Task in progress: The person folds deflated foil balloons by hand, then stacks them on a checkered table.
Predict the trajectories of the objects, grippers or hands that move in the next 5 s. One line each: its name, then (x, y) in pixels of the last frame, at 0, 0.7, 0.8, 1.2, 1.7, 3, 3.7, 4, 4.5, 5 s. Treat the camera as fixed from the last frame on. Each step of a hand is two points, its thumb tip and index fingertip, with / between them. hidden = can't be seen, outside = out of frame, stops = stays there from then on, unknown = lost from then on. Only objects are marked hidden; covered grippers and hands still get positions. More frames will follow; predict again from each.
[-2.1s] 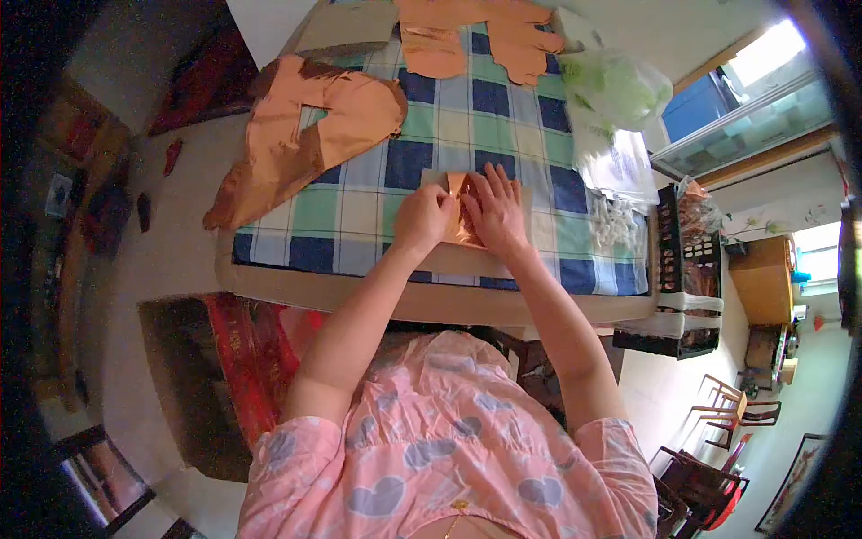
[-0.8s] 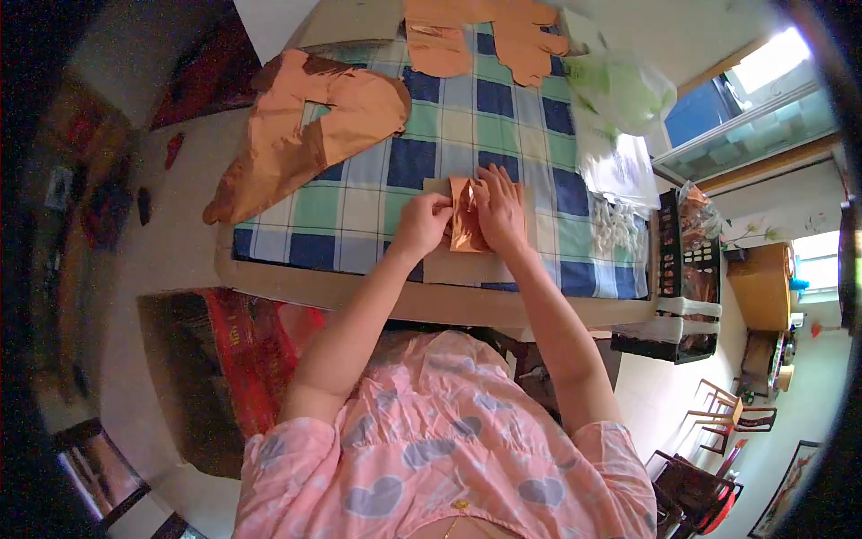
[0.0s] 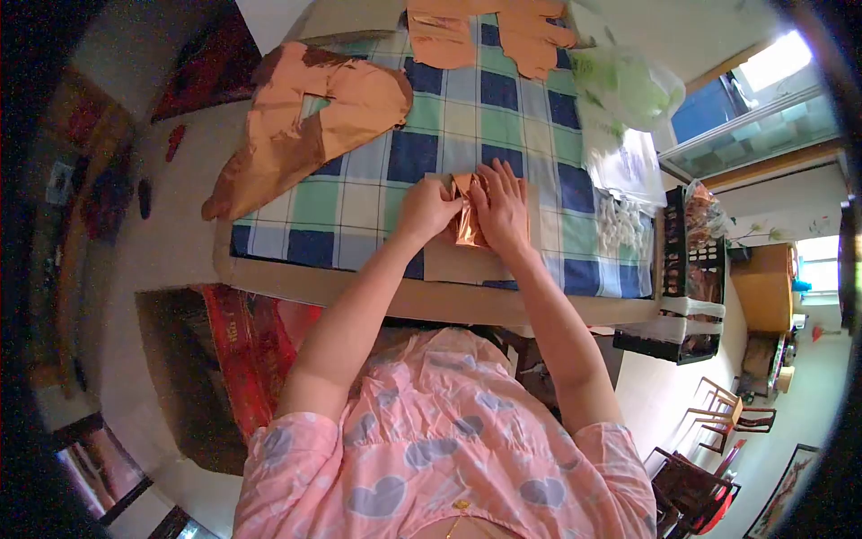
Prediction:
rose gold foil balloon: (470, 218) (470, 220) (469, 220) (469, 219) (469, 220) (466, 227) (463, 212) (469, 223) (471, 225) (485, 139)
left hand: (458, 201)/(446, 205) (457, 198)/(449, 199) (456, 196)/(449, 197) (455, 189)/(448, 193) (456, 189)/(449, 191) (458, 203)/(455, 208) (461, 252)/(464, 237) (455, 227)/(452, 218) (453, 197)/(464, 177) (463, 144)/(454, 144)
right hand: (475, 188)/(485, 167) (474, 188)/(485, 169) (473, 188)/(485, 168) (472, 189)/(484, 168) (471, 190)/(483, 168) (461, 197)/(478, 169) (458, 199)/(478, 166) (464, 195)/(478, 167) (475, 187)/(483, 164) (553, 152)/(541, 146)

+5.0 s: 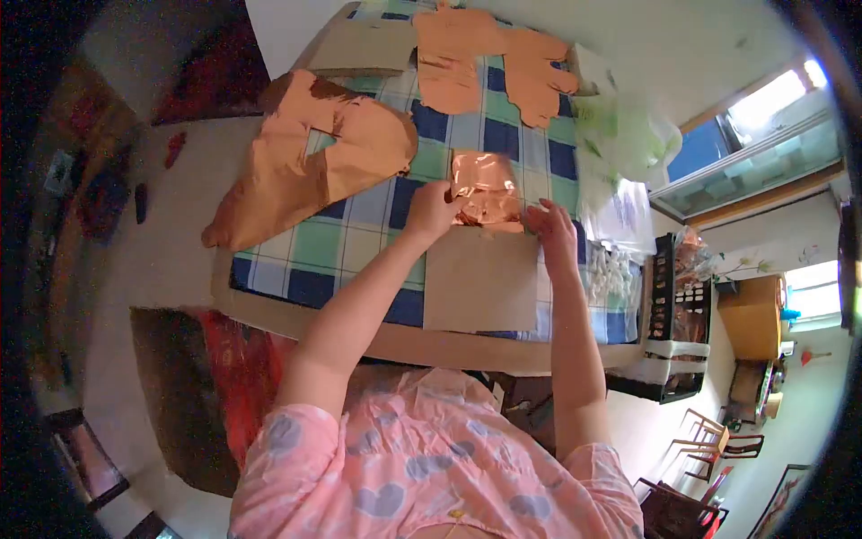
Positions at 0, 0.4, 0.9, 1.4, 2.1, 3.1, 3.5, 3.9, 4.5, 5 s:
left hand: (465, 196)/(455, 194) (445, 195)/(458, 183) (462, 195)/(466, 193) (459, 211)/(467, 202) (448, 213)/(457, 204) (436, 178)/(451, 169) (459, 173)/(458, 158) (455, 172)/(453, 151) (433, 212)/(447, 201) (435, 159)/(434, 153)
right hand: (550, 207)/(540, 200) (497, 217)/(497, 199) (482, 235)/(476, 215) (475, 231)/(485, 215) (479, 219)/(483, 209) (474, 221)/(470, 210) (474, 222)/(470, 210) (469, 225)/(468, 210) (484, 222)/(487, 208) (498, 239)/(500, 238)

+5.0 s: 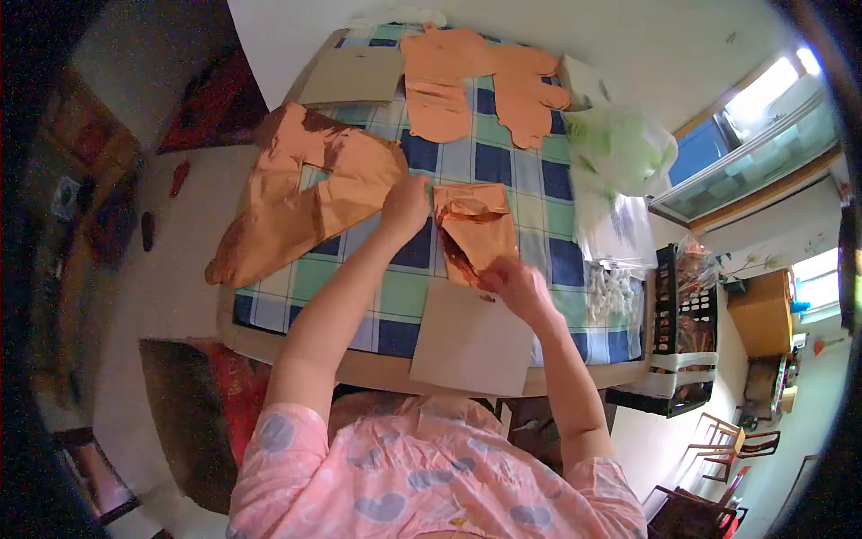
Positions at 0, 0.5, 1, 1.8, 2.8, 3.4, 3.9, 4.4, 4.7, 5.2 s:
rose gold foil balloon: (475, 234) (476, 237) (480, 236) (487, 237) (485, 223) (486, 222) (487, 234) (482, 192) (483, 213) (480, 195)
left hand: (426, 190)/(425, 184) (445, 174)/(443, 175) (449, 178)/(444, 165) (460, 175)/(460, 173) (486, 199)/(479, 170) (489, 199)/(488, 168) (492, 204)/(491, 163) (503, 227)/(507, 201) (467, 216)/(465, 197) (486, 224)/(482, 203)
right hand: (491, 269)/(493, 267) (493, 204)/(494, 184) (518, 193)/(518, 180) (521, 194)/(517, 189) (503, 190)/(513, 168) (500, 190)/(503, 173) (495, 189)/(499, 172) (497, 191)/(499, 175) (495, 188)/(495, 168) (494, 187)/(495, 167)

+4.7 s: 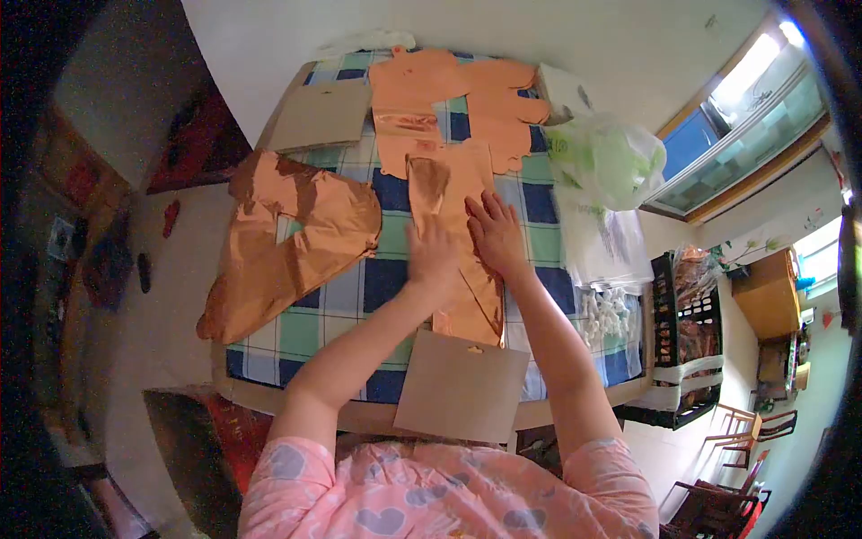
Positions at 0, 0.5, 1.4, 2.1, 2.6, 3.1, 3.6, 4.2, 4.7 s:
rose gold foil balloon: (462, 249) (458, 231) (463, 267) (448, 246) (441, 245) (450, 240) (456, 241) (462, 253) (444, 247)
left hand: (446, 255)/(442, 234) (466, 263)/(460, 240) (473, 203)/(471, 171) (412, 212)/(395, 189) (379, 220)/(382, 214) (434, 237)/(422, 210) (449, 252)/(434, 217) (455, 256)/(443, 223) (399, 237)/(396, 228)

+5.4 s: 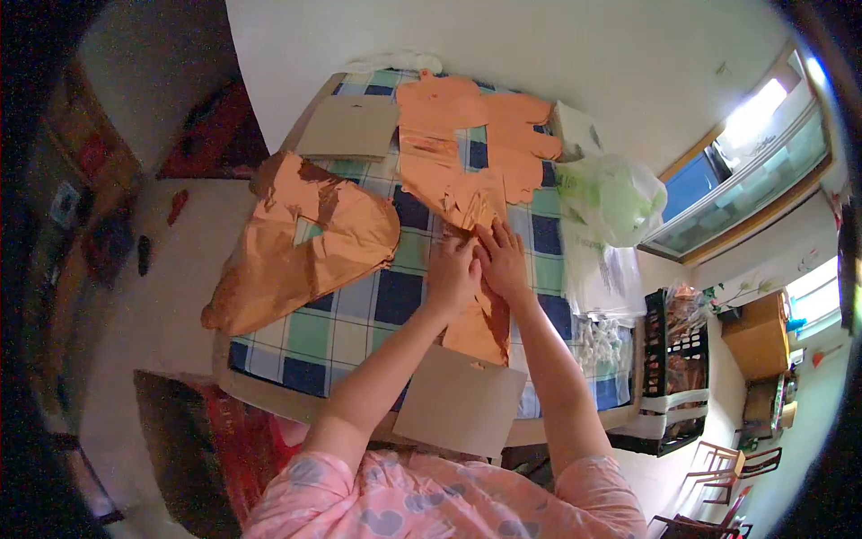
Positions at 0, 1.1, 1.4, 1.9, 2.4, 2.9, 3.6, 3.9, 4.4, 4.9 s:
rose gold foil balloon: (480, 283) (475, 281) (467, 272) (472, 276) (476, 285) (478, 288) (483, 280) (480, 252) (477, 217) (483, 220)
brown cardboard sheet: (461, 402) (461, 402) (461, 402) (461, 402) (461, 402) (461, 402) (463, 425) (480, 324) (476, 304) (481, 297)
left hand: (477, 259)/(473, 237) (475, 265)/(466, 229) (457, 234)/(450, 207) (454, 314)/(456, 279) (471, 260)/(473, 234) (475, 269)/(477, 243) (473, 272)/(475, 243) (469, 264)/(472, 241) (468, 254)/(474, 241) (456, 230)/(451, 215)
right hand: (478, 249)/(483, 227) (479, 239)/(481, 217) (478, 239)/(479, 220) (477, 238)/(479, 218) (479, 240)/(479, 219) (494, 283)/(493, 260) (509, 408)/(514, 395) (519, 304)/(520, 298) (491, 284)/(495, 257) (471, 287)/(477, 262)

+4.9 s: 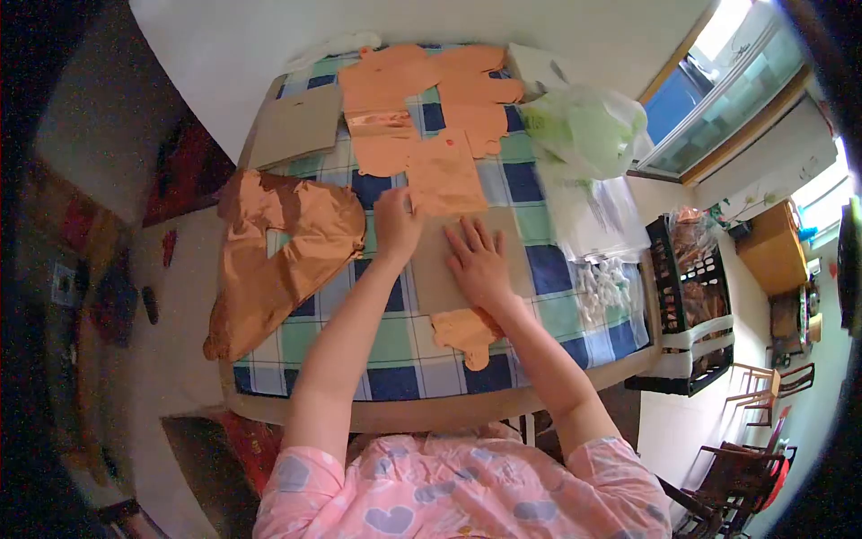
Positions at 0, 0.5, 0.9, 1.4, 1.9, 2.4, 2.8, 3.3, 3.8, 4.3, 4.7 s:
rose gold foil balloon: (446, 183) (448, 183) (449, 178) (466, 189) (469, 263) (467, 267) (478, 274) (477, 283) (462, 273) (461, 270) (450, 317)
brown cardboard sheet: (461, 265) (465, 261) (462, 260) (461, 260) (505, 231) (508, 245) (506, 249) (440, 306) (424, 283) (427, 283) (414, 335)
left hand: (420, 201)/(411, 187) (424, 188)/(401, 178) (434, 185)/(427, 172) (441, 209)/(439, 195) (429, 271)/(443, 251) (429, 256)/(434, 235) (491, 246)/(484, 213) (484, 240)/(482, 214) (408, 228)/(401, 225) (429, 218)/(418, 217) (422, 283)/(414, 276)
right hand: (450, 256)/(451, 229) (477, 273)/(474, 245) (480, 271)/(476, 244) (479, 276)/(475, 245) (501, 279)/(497, 250) (514, 217)/(525, 215) (508, 218)/(517, 220) (491, 207)/(495, 194) (475, 223)/(475, 202) (478, 224)/(473, 204) (471, 271)/(465, 250)

